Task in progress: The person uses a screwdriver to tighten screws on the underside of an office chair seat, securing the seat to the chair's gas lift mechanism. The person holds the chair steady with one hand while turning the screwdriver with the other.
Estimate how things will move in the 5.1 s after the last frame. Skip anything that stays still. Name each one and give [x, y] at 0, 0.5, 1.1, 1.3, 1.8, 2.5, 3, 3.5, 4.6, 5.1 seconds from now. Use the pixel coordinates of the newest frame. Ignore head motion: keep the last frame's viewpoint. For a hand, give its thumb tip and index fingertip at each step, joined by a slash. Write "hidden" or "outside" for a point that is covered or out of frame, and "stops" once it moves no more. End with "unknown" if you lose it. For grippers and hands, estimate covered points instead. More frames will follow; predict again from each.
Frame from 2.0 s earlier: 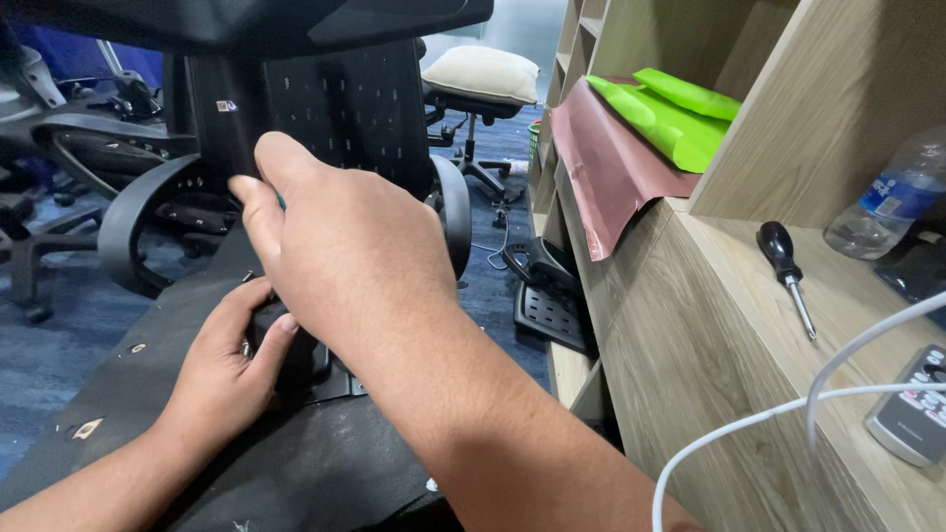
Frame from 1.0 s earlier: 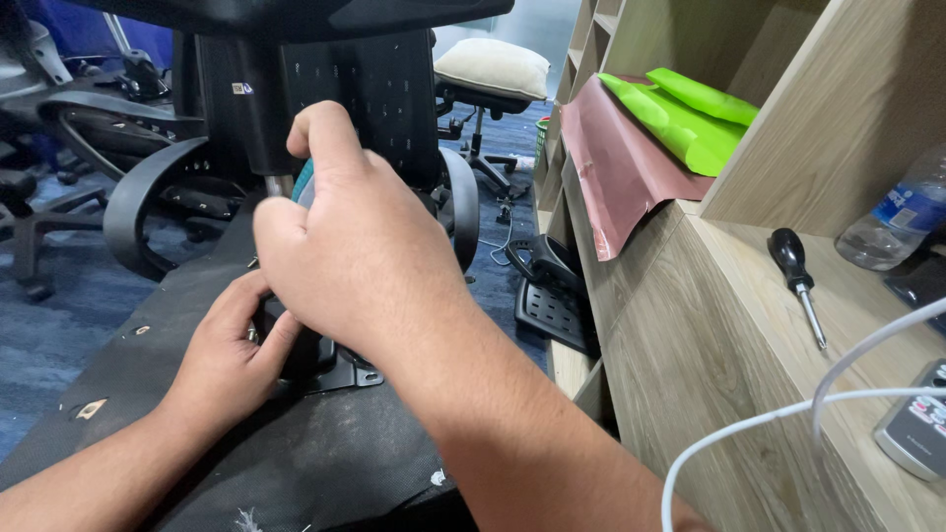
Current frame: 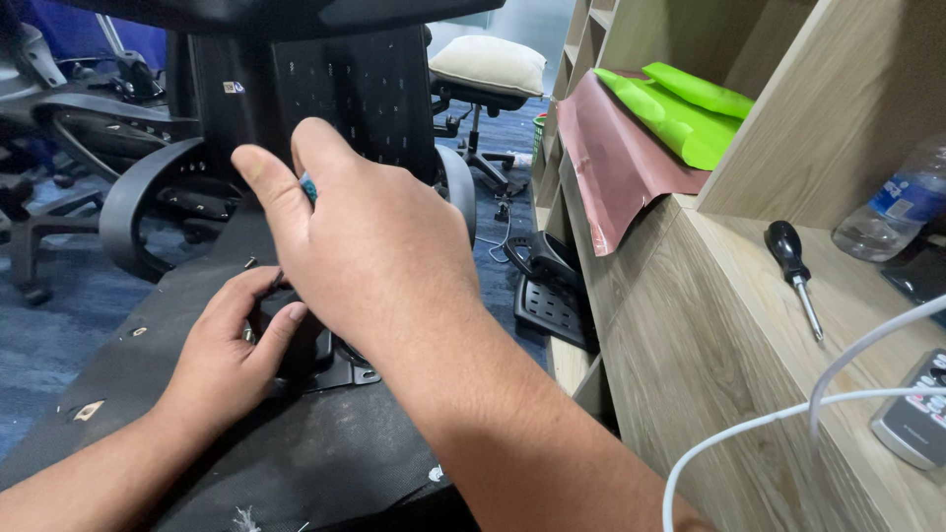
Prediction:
teal and grey handled screwdriver: [307, 189] [298, 200] [296, 203] [298, 198] [308, 204] [279, 221] [283, 223] [287, 220] hidden [316, 213]
right hand: [281, 195]/[324, 214] [278, 200]/[295, 191] [274, 211]/[284, 142] [275, 211]/[320, 220] [287, 210]/[315, 206] [249, 233]/[266, 165] [262, 243]/[287, 170] [269, 235]/[299, 177] [279, 204]/[305, 219] [290, 214]/[308, 185]

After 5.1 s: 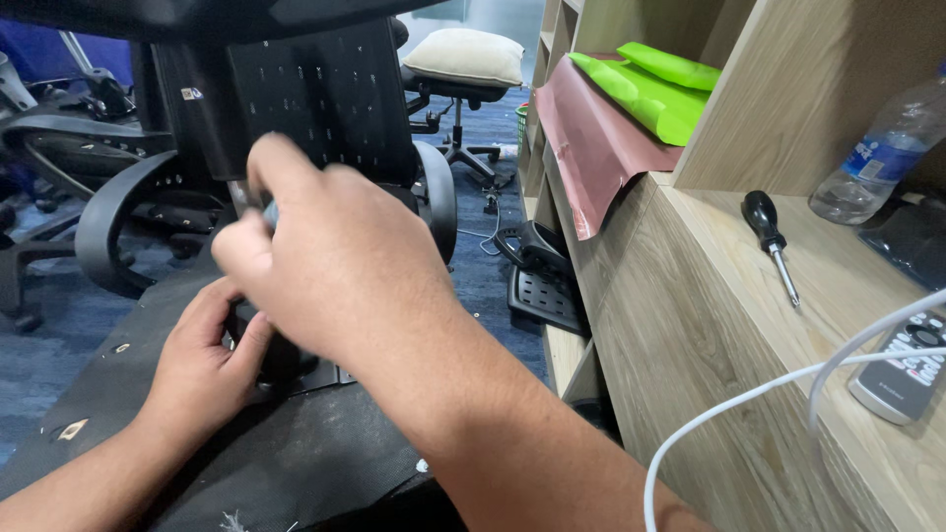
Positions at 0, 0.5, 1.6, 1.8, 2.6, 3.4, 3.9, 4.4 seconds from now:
teal and grey handled screwdriver: [270, 216] [275, 208] [251, 223] [242, 220] [184, 179] [163, 175] [181, 171] [170, 172]
left hand: [270, 318]/[258, 277] [271, 316]/[257, 275] [278, 288]/[236, 192] [262, 244]/[229, 164] [129, 113]/[158, 60] [94, 87]/[119, 48] [131, 107]/[144, 58] [138, 99]/[132, 56]
right hand: [241, 218]/[261, 188] [239, 200]/[254, 144] [241, 254]/[247, 152] [173, 229]/[229, 89] [240, 369]/[280, 287] [247, 355]/[276, 281] stops

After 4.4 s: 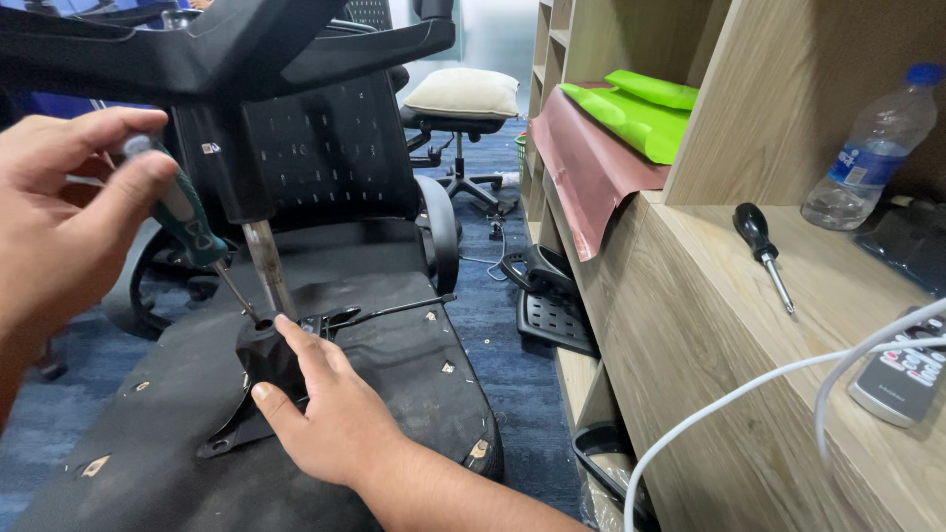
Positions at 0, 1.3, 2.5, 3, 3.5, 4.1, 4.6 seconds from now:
left hand: [162, 164]/[157, 127] [141, 173]/[159, 126] [155, 150]/[168, 115] [149, 151]/[160, 139] [161, 166]/[160, 111] [143, 167]/[165, 133] [139, 175]/[154, 122]

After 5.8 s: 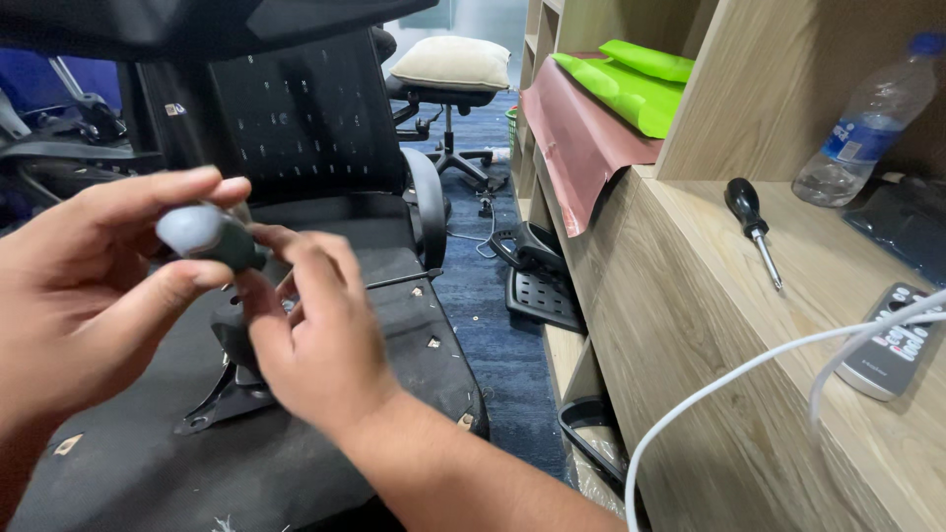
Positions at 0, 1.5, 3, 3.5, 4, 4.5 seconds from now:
teal and grey handled screwdriver: [232, 244] [409, 299] [404, 320] stops
left hand: [209, 269]/[204, 183] [358, 387]/[368, 361] [361, 387]/[360, 338] stops
right hand: [244, 294]/[262, 234] [423, 270]/[481, 248] [425, 282]/[453, 269] [436, 288]/[455, 267] [437, 289]/[453, 262] [441, 293]/[456, 272]

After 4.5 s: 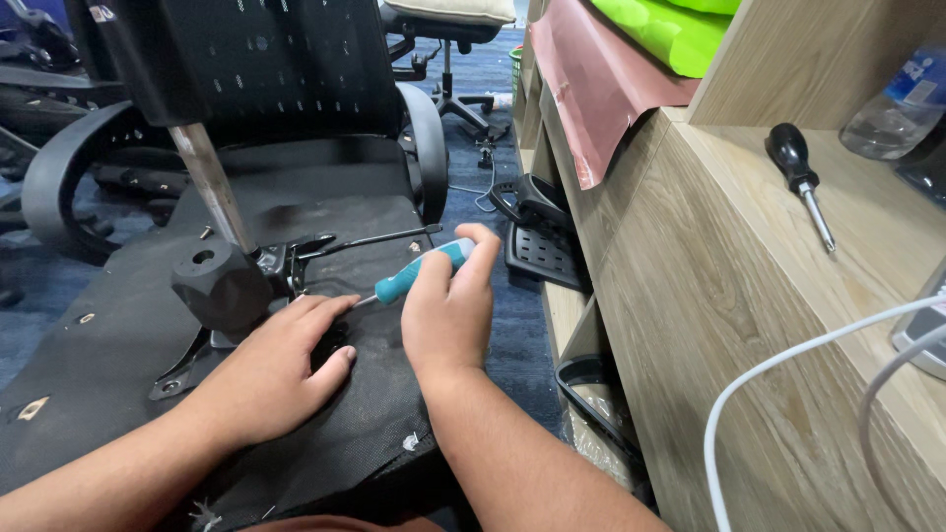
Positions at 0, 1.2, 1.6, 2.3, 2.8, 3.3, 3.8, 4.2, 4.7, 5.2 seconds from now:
right hand: [441, 248]/[458, 224] [429, 243]/[450, 212] [421, 241]/[454, 216] [418, 238]/[440, 231] [433, 237]/[441, 209] [431, 245]/[435, 220] [422, 236]/[438, 237] [424, 248]/[447, 220] [425, 241]/[443, 247] [422, 241]/[442, 244]

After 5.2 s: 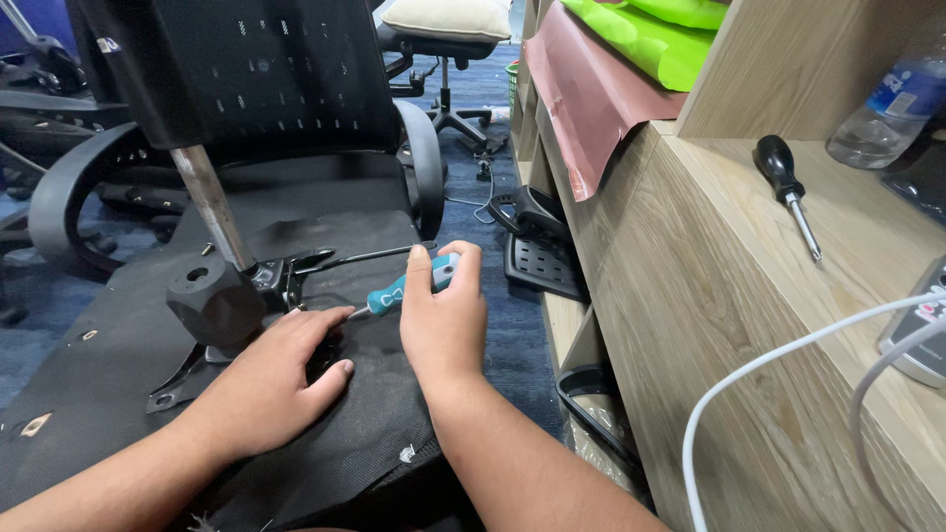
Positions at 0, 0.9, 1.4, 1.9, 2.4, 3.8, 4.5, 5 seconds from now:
right hand: [417, 257]/[437, 259] [424, 257]/[436, 240] [424, 256]/[436, 236] [420, 253]/[435, 253] [413, 254]/[432, 260] [423, 265]/[429, 236] [412, 259]/[434, 263] [415, 264]/[435, 246]

